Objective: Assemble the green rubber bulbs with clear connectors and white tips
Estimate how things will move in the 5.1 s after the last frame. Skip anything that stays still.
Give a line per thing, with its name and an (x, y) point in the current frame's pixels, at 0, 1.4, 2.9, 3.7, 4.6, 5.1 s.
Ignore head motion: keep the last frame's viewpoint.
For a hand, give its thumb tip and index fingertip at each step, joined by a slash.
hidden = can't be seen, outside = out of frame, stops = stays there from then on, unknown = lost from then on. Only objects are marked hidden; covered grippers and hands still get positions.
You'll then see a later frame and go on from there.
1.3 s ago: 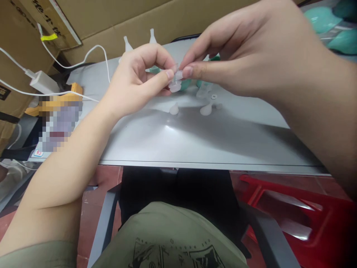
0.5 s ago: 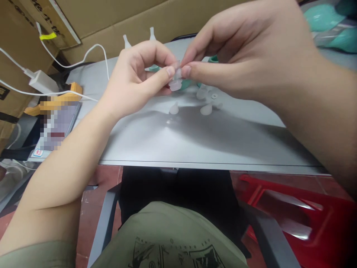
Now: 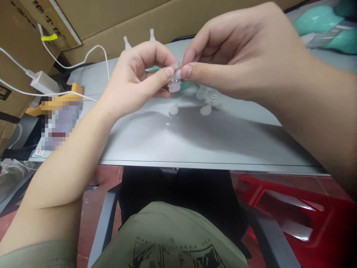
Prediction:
clear plastic connector: (175, 79) (179, 75) (181, 74) (177, 66) (177, 72) (168, 78)
green rubber bulb: (185, 86) (185, 86) (185, 86) (185, 86) (185, 86) (157, 85)
small white ring cap: (178, 74) hidden hidden hidden (175, 68) (170, 71)
left hand: (182, 70)/(181, 71) (189, 71)/(189, 60) (187, 65)/(180, 40) (180, 54)/(168, 41) (179, 88)/(166, 70) (166, 97)/(171, 84)
right hand: (168, 82)/(182, 73) (173, 80)/(176, 73) (173, 75)/(167, 70) (175, 71)/(168, 59) (176, 81)/(170, 71) (173, 82)/(163, 78)

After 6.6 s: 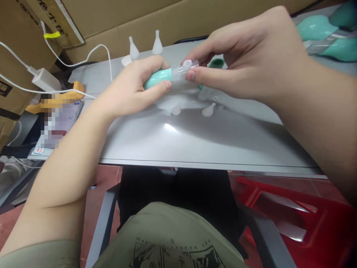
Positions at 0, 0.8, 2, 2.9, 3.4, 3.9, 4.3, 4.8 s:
clear plastic connector: (185, 70) (184, 72) (184, 80) (183, 82) (174, 77) (166, 76) stops
green rubber bulb: (157, 79) (160, 80) (162, 87) (163, 87) (152, 82) (150, 83) stops
white tapered tip: (176, 110) (176, 110) (176, 110) (176, 110) (176, 110) (177, 109) (184, 97) (186, 78)
small white ring cap: (187, 64) (186, 67) (186, 76) (183, 79) (173, 73) (167, 73) (165, 74) (164, 75)
left hand: (170, 87)/(163, 87) (166, 85)/(165, 88) (168, 94)/(169, 92) (171, 96)/(169, 92) (183, 88)/(163, 87) (173, 87)/(161, 87) (169, 86)/(160, 89) (169, 85)/(166, 89)
right hand: (185, 72)/(179, 68) (181, 77)/(181, 75) (183, 88)/(183, 86) (181, 89)/(182, 86) (182, 86)/(189, 73) (175, 109)/(175, 112) (180, 98)/(177, 98) (179, 78)/(183, 76)

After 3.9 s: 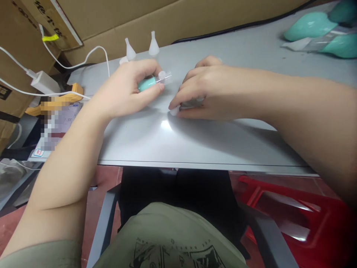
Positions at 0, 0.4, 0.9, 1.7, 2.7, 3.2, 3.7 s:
white tapered tip: (175, 110) (181, 98) (181, 79) (178, 77) (178, 79) stops
left hand: (169, 88)/(158, 88) (165, 87)/(156, 90) (165, 86)/(162, 90) (167, 87)/(163, 91) (193, 90)/(168, 93) (174, 88)/(168, 93) (186, 92)/(168, 93)
right hand: (173, 110)/(173, 113) (177, 99)/(174, 98) (174, 80)/(179, 77) (174, 74)/(176, 72) (175, 82)/(181, 82) (177, 80)/(183, 85) (178, 77)/(178, 78)

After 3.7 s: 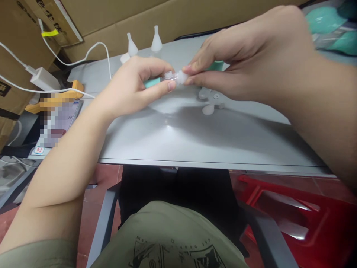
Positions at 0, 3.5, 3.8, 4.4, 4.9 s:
clear plastic connector: (170, 77) (189, 52) stops
green rubber bulb: (152, 83) (185, 80) stops
white tapered tip: (182, 77) (191, 36) stops
white tapered tip: (209, 109) (215, 106) (210, 106) (179, 54) (184, 64)
small translucent valve insert: (221, 106) hidden hidden (188, 54) (190, 65)
left hand: (191, 88)/(170, 90) (199, 109)/(223, 107) (192, 106)/(200, 111) (182, 69)/(170, 50) (189, 88)/(183, 58)

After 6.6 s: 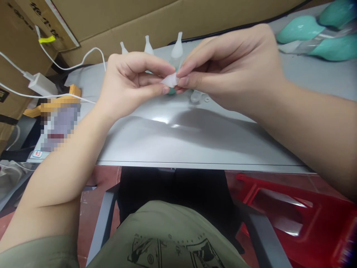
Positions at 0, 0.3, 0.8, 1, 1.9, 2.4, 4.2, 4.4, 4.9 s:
white tapered tip: (170, 80) (170, 82) (172, 82) (172, 82) (174, 84) (167, 111) stops
clear plastic connector: (196, 96) (196, 96) (196, 96) (196, 96) (196, 96) (196, 96) (172, 74) (171, 75) (171, 77)
small white ring cap: (207, 99) (207, 99) (207, 99) (207, 99) (207, 99) (207, 99) (200, 101) (187, 88) (178, 79)
left hand: (173, 104)/(171, 74) (167, 115)/(170, 74) (171, 108)/(169, 77) (174, 109)/(163, 83) (181, 95)/(177, 83) (167, 111)/(173, 113) (185, 83)/(177, 70) (181, 80)/(174, 74) (181, 85)/(171, 80)
right hand: (167, 88)/(179, 76) (168, 89)/(178, 78) (171, 94)/(179, 75) (171, 92)/(181, 78) (170, 86)/(182, 78) (212, 83)/(204, 79) (202, 100)/(198, 101) (185, 88)/(186, 86) (177, 78)/(178, 73)

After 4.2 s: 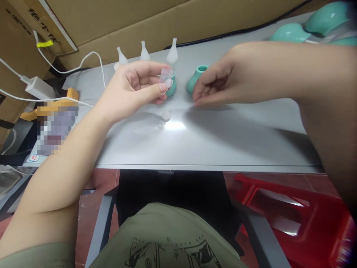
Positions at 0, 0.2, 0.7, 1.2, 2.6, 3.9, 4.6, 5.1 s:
clear plastic connector: (166, 79) (165, 79) (165, 82) (166, 82) (174, 85) (172, 87) (189, 74) (190, 90)
small white ring cap: (195, 104) (182, 92) (173, 83) (171, 83) (173, 84) hidden (190, 69) (189, 88)
left hand: (179, 87)/(172, 75) (176, 85)/(170, 79) (176, 89)/(166, 84) (175, 93)/(167, 83) (178, 81)/(178, 87) (185, 84)/(176, 86) (171, 68)/(167, 68) (165, 82)/(160, 82)
right hand: (197, 103)/(193, 104) (180, 92)/(181, 90) (171, 82)/(172, 78) (160, 92)/(175, 82) (168, 91)/(168, 80) (164, 89)/(164, 80) (185, 81)/(182, 66) (193, 94)/(186, 82)

